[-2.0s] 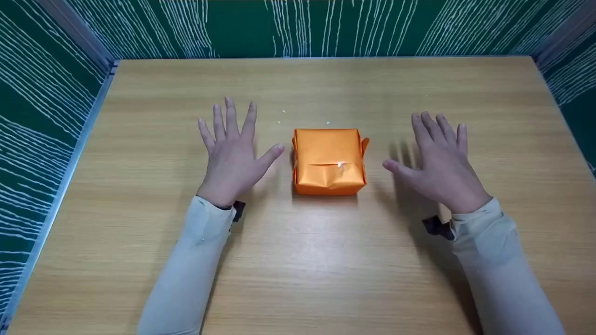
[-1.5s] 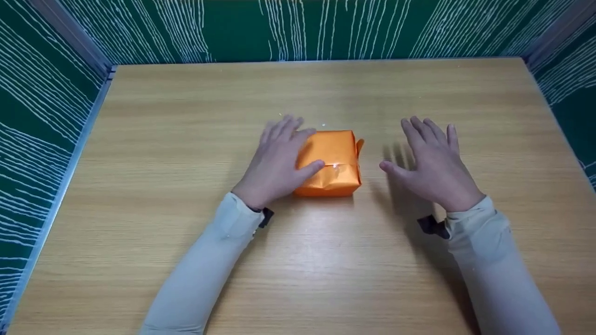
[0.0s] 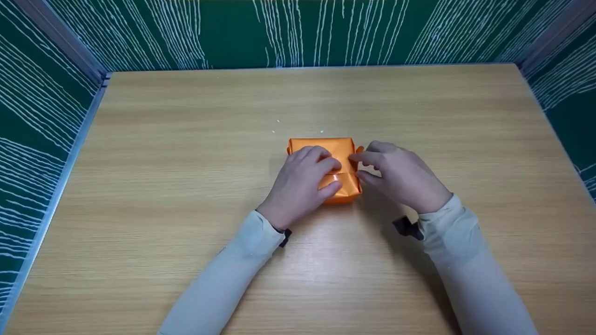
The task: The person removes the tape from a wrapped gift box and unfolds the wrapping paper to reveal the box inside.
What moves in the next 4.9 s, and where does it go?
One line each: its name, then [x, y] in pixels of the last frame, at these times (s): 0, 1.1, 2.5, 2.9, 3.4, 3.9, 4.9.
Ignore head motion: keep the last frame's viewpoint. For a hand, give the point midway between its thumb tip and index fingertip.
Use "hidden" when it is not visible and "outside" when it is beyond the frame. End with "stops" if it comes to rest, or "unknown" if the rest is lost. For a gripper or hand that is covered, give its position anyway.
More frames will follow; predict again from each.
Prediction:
left hand: [350, 174] [350, 189] [350, 184] [350, 185] [350, 183] [350, 182] [344, 169]

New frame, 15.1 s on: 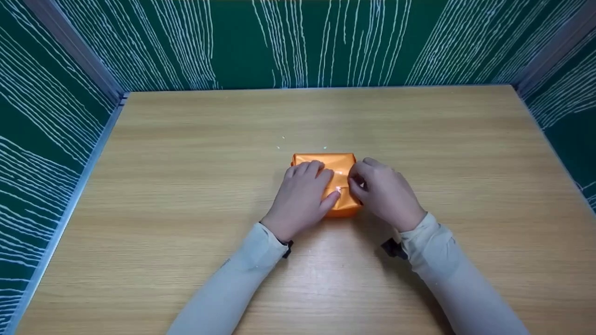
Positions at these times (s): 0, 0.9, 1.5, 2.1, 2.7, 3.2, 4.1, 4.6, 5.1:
right hand: [363, 180] [368, 181] [365, 178] [366, 178] [368, 178] [374, 177] [387, 174] [366, 179] [352, 201]

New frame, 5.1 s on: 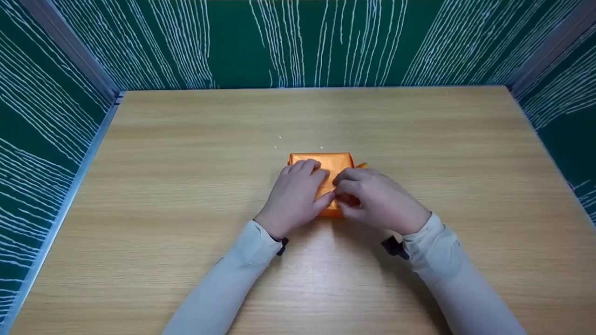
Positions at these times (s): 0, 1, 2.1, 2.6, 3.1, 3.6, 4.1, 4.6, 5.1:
left hand: [342, 183] [313, 182] [304, 179] [296, 175] [294, 183] [302, 170] [307, 168] [313, 173] [315, 173]

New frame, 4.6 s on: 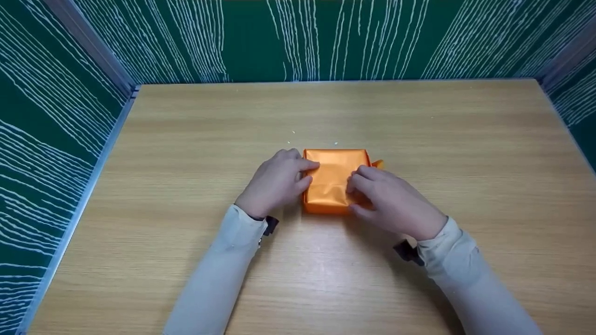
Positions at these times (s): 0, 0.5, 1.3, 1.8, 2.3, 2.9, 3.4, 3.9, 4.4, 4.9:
left hand: [328, 171] [330, 172] [325, 173] [333, 174] [329, 165] [331, 166] [326, 166] [323, 165] [312, 170] [322, 172]

